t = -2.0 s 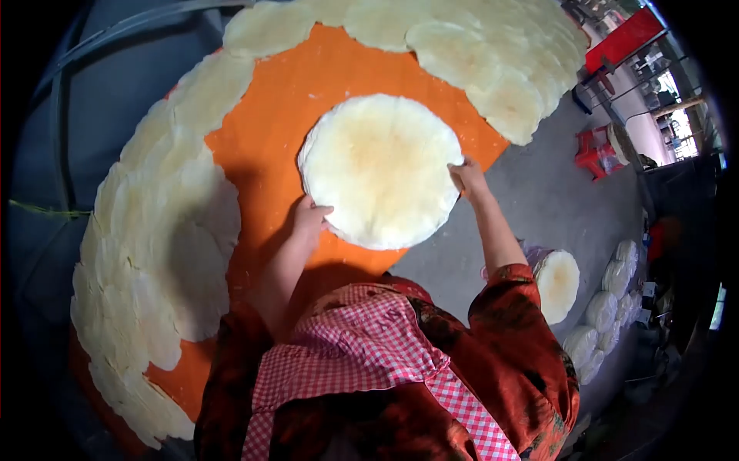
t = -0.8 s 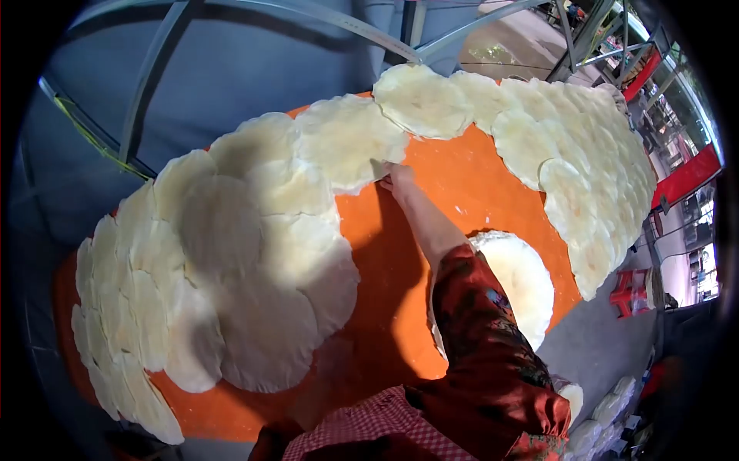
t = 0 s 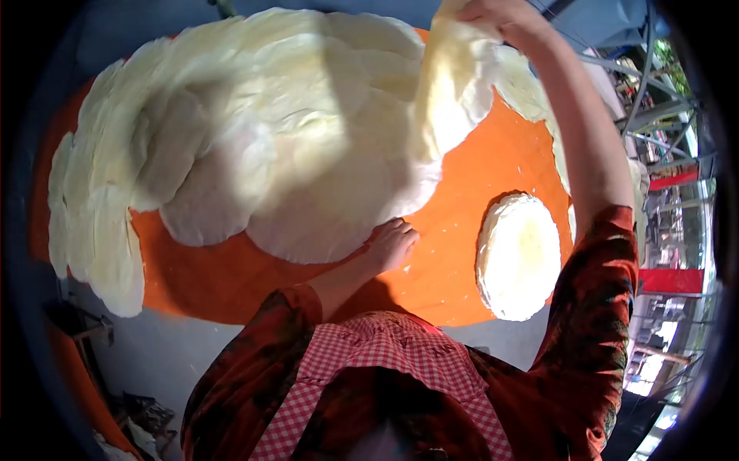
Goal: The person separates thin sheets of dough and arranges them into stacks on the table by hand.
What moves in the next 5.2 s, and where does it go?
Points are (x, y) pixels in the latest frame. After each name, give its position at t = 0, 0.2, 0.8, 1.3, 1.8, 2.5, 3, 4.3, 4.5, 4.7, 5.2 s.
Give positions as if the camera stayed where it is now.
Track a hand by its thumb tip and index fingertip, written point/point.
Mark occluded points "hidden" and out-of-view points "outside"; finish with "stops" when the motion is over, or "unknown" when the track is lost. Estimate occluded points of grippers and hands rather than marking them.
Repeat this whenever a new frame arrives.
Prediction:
bunch of round dough sheets: (456, 81) (342, 98) (312, 188) (304, 190) (372, 160) (375, 240) (352, 226) (352, 226) (352, 226) (352, 226) hidden
bunch of round dough sheets: (217, 187) (217, 187) (217, 187) (217, 187) (217, 187) (217, 187) (211, 188) (347, 71) (377, 101) (367, 87) (325, 176)
left hand: (410, 243)/(413, 238) (339, 256)/(342, 249) (252, 250)/(255, 242) (259, 246)/(257, 239) (268, 253)/(262, 243) (177, 247)/(170, 242) (184, 236)/(185, 238) (245, 175)/(244, 169) (245, 170)/(244, 165) (246, 171)/(244, 168) (237, 169)/(234, 166)
right hand: (462, 9)/(468, 8) (428, 8)/(419, 7) (378, 196)/(390, 193) (350, 180)/(358, 169) (435, 146)/(445, 141) (446, 275)/(462, 266) (226, 185)/(232, 182) (392, 69)/(405, 72) (433, 110)/(448, 114) (421, 71)/(425, 75) (409, 132)/(426, 128)

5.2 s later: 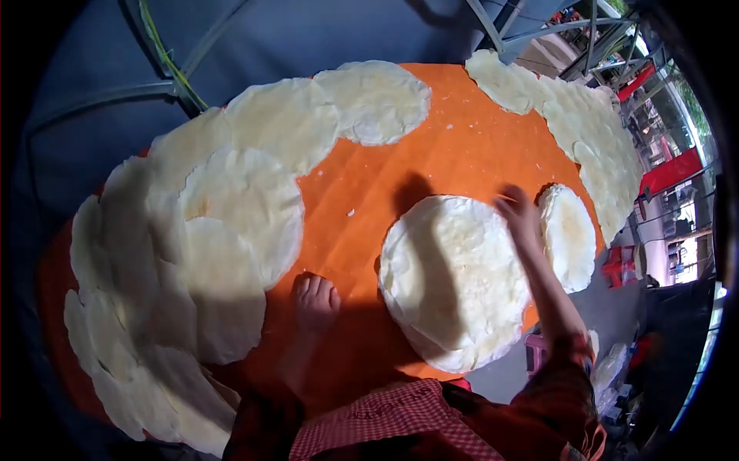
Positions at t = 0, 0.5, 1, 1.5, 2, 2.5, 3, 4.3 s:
bunch of round dough sheets: (281, 124) (291, 116) (314, 99) (361, 104) (443, 310) (443, 310) (443, 310) hidden
bunch of round dough sheets: (219, 288) (219, 288) (219, 288) (219, 288) (219, 288) (230, 259) (267, 310) (473, 309)
left hand: (334, 289)/(330, 289) (335, 285)/(332, 282) (339, 287)/(335, 282) (334, 288)/(329, 282) (329, 295)/(324, 293) (224, 338)/(222, 330) (327, 370)/(324, 365) (433, 355)/(430, 348)
right hand: (495, 200)/(501, 188) (330, 134)/(341, 137) (353, 72)/(354, 72) (402, 77)/(401, 77) (524, 251)/(529, 237) (267, 225)/(274, 220) (323, 329)/(324, 318) (458, 355)/(456, 345)

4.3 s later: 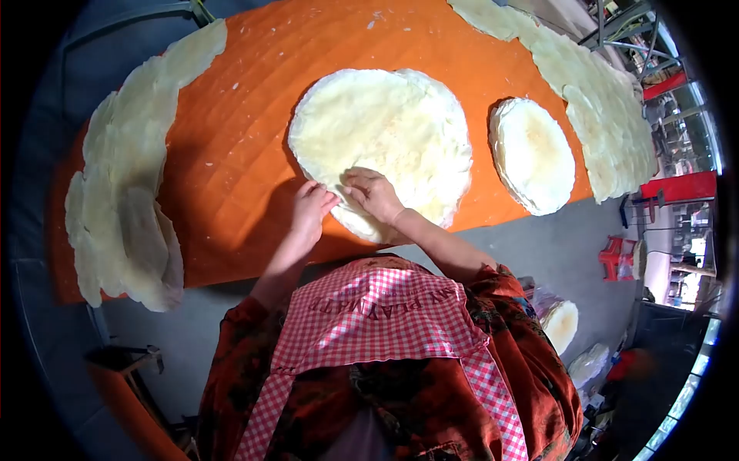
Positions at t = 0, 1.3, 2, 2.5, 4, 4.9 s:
bunch of round dough sheets: (369, 144) (341, 153) stops
thin round dough sheet: hidden hidden hidden hidden (333, 61) (371, 101)
left hand: (322, 183)/(325, 182) (298, 81)/(318, 82) (336, 190)/(330, 178) (332, 186)/(332, 184) (341, 189)/(343, 191) (318, 184)/(312, 178)
right hand: (349, 192)/(348, 180) (444, 133)/(427, 115) (349, 196)/(346, 171) (386, 113)/(386, 114) (386, 46)/(375, 40) (414, 78)/(411, 73)

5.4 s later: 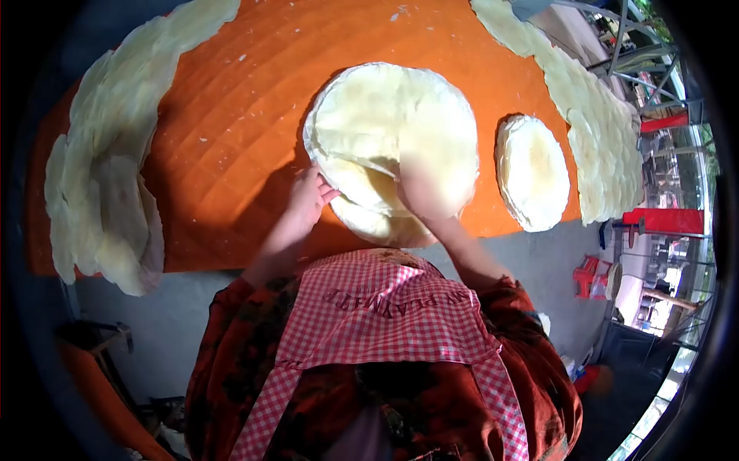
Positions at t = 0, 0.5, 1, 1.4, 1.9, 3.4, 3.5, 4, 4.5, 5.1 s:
thin round dough sheets: hidden hidden (390, 139) (439, 65) (404, 91) (424, 80) (406, 117) (407, 127) (425, 78) (402, 156)
left hand: (316, 163)/(326, 164) (343, 185)/(339, 174) (350, 180)/(345, 175) (343, 177)/(345, 171) (335, 174)/(339, 174) (338, 183)/(330, 174) (339, 187)/(329, 178) (352, 201)/(348, 199) (371, 155)/(382, 146) (340, 154)/(338, 153)
right hand: (402, 177)/(393, 170) (390, 184)/(384, 171) (360, 196)/(368, 171) (486, 42)/(492, 43) (421, 147)/(409, 134) (445, 144)/(427, 127) (418, 178)/(407, 167) (407, 186)/(403, 168) (544, 83)/(541, 73) (468, 181)/(468, 179)

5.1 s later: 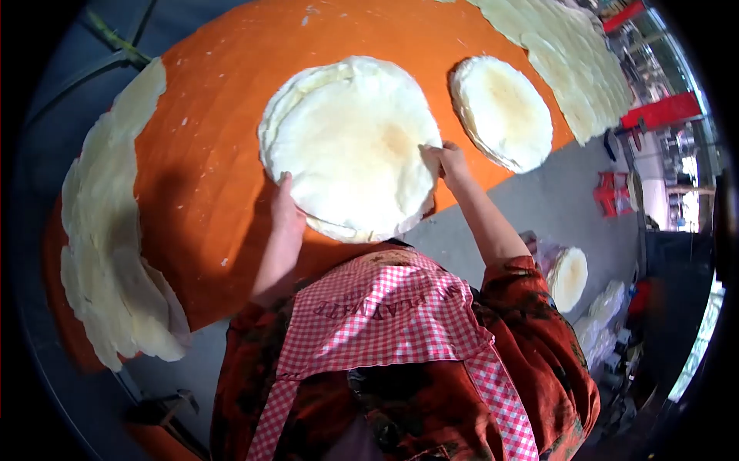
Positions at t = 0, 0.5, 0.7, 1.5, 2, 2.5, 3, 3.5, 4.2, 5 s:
thin round dough sheets: (356, 150) (363, 150) (364, 146) (515, 110) (505, 110) stops
left hand: (290, 175)/(293, 173) (296, 155)/(301, 153) (301, 161)/(303, 158) (486, 109)/(480, 105) (493, 122)/(496, 103) (382, 207)/(373, 208) (346, 225)/(339, 219) (345, 198)/(343, 183) (358, 220)/(356, 219) (336, 258)/(334, 258)
right hand: (429, 148)/(430, 146) (421, 161)/(433, 152) (423, 158)/(434, 143) (560, 118)/(557, 114) (554, 130)/(568, 118) (511, 129)/(507, 118) (397, 175)/(383, 165) (384, 157)/(378, 152) (366, 197)/(367, 197) outside

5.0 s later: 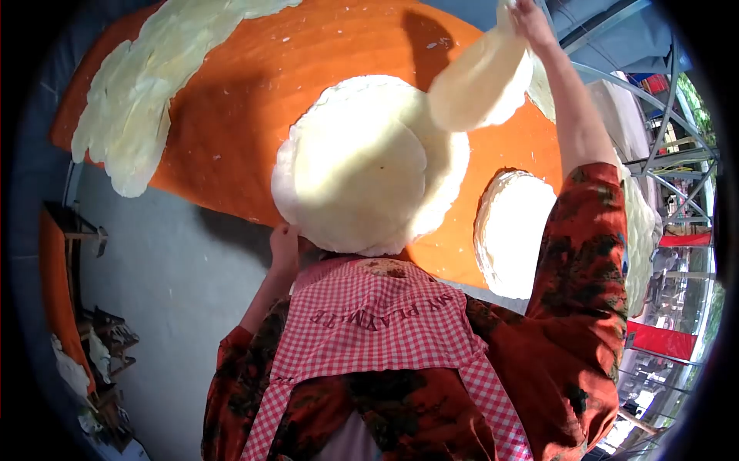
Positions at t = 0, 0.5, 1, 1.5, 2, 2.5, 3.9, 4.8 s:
thin torn dough sheet: hidden hidden (333, 164) (335, 154) (340, 159) (348, 153) (542, 87) (607, 229)
left hand: (293, 227)/(292, 226) (297, 178)/(319, 167) (310, 176)/(326, 170) (336, 186)/(322, 156) (330, 175)/(330, 175) (341, 176)/(342, 180) (393, 148)/(394, 119) (530, 213)/(546, 206)
right hand: (507, 3)/(507, 1) (370, 234)/(362, 224) (329, 167)/(322, 173) (340, 176)/(336, 172) (345, 173)/(341, 172) (349, 164)/(354, 163) (590, 69)/(580, 65) (654, 228)/(648, 218)

